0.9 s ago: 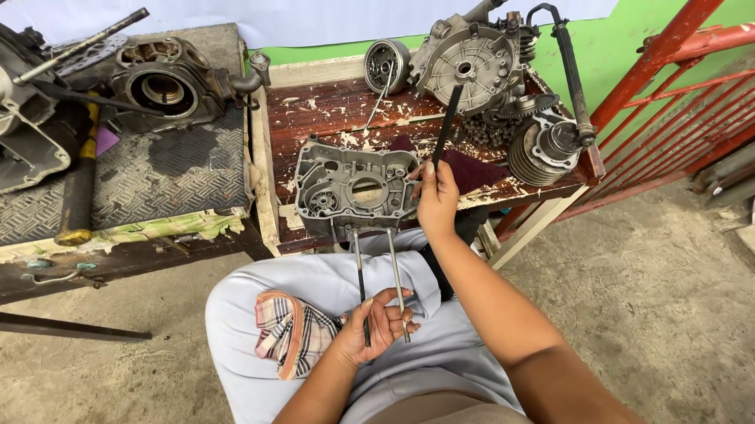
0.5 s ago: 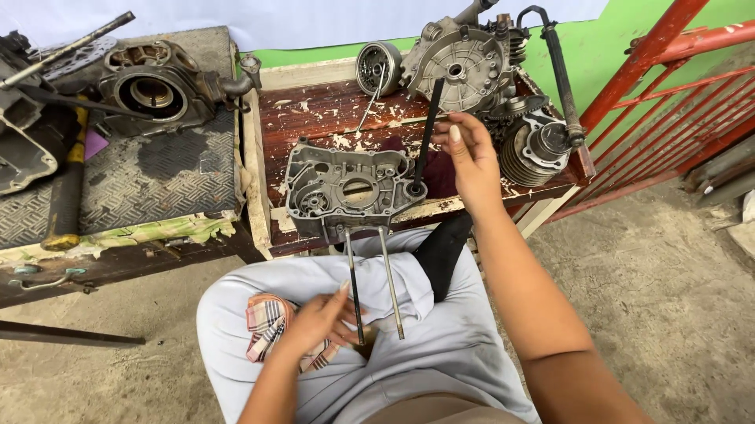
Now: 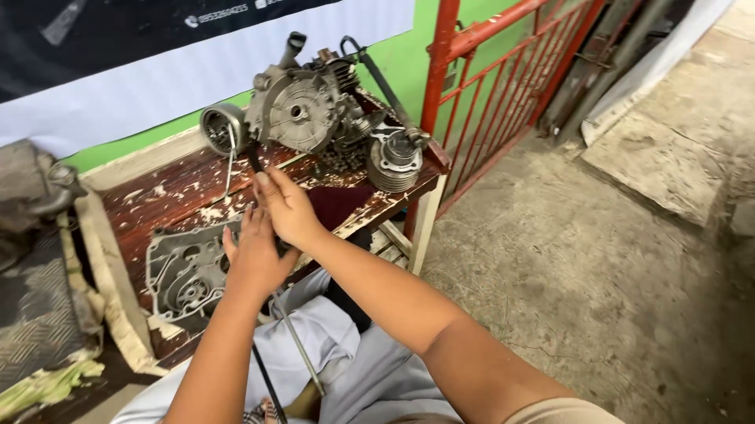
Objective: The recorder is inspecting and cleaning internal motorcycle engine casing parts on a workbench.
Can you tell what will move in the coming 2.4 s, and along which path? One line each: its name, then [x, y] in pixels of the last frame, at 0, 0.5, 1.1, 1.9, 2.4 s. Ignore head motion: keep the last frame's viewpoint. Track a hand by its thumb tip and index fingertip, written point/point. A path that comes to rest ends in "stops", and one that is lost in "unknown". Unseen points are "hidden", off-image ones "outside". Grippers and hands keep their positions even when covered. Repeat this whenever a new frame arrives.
long black rod tool: [264, 188] [270, 176] [263, 170] [252, 163] [237, 174]
left hand: [295, 247]/[270, 211] [285, 228]/[289, 237] [286, 233]/[286, 229] [221, 355]/[176, 355] [238, 353]/[292, 342]
right hand: [257, 176]/[249, 189] [268, 171]/[259, 183] [273, 85]/[256, 95] [249, 128]/[248, 141] [230, 155]/[228, 171]

